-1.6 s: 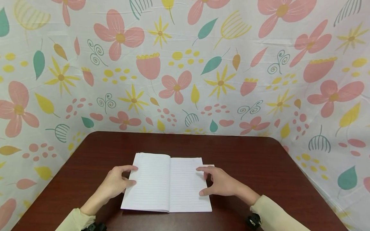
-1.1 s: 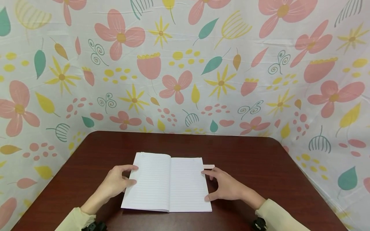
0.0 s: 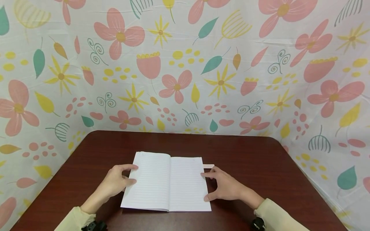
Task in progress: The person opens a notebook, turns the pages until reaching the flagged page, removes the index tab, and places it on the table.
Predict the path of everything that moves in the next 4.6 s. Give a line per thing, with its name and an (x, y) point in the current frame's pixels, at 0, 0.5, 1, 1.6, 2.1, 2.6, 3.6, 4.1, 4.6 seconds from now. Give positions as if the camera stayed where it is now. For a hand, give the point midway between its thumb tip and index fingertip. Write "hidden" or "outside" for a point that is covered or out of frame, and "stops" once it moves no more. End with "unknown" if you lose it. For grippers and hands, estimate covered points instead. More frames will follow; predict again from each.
white lined notebook page: (188, 184) (188, 182) (187, 179) (187, 179) (182, 176) (171, 174) (151, 180) stops
right hand: (207, 186) (206, 179) (205, 179) (203, 172) (193, 168) (178, 168) (150, 173) (148, 176) (148, 178)

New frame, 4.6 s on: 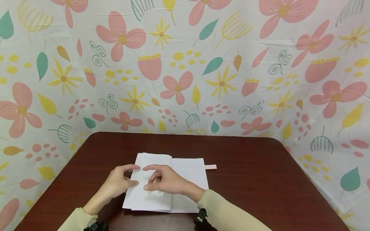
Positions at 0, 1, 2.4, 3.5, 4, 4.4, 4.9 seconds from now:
white lined notebook page: (190, 180) (190, 180) (188, 183) (184, 177) (180, 176) (176, 176) (168, 177)
right hand: (150, 179) (203, 182) (209, 180) (197, 175) (189, 176) (182, 181) (175, 176)

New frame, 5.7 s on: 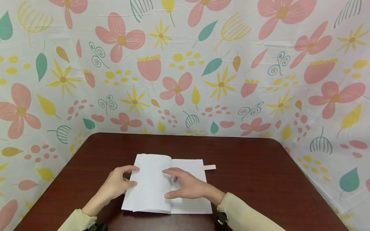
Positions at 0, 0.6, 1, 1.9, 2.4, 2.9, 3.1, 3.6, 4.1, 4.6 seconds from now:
left hand: (144, 177) (144, 177) (144, 178) (146, 178) (149, 176) (162, 179) (169, 181) (179, 188) (182, 188) (182, 188)
right hand: (169, 183) (168, 184) (170, 183) (193, 177) (213, 168) (215, 165) (214, 165) (214, 166) (214, 167) (211, 167)

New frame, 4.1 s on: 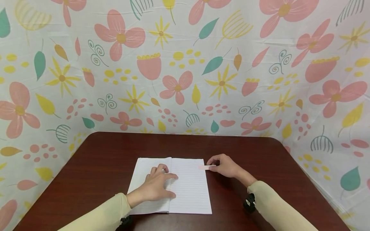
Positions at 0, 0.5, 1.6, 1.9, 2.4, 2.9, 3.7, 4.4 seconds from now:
pink index tab: (208, 167) (205, 167) (205, 167) (205, 167) (205, 168) (206, 169) (223, 168) (228, 169)
right hand: (214, 167) (211, 166) (211, 167) (211, 167) (212, 167) (213, 168) (230, 167) (234, 169)

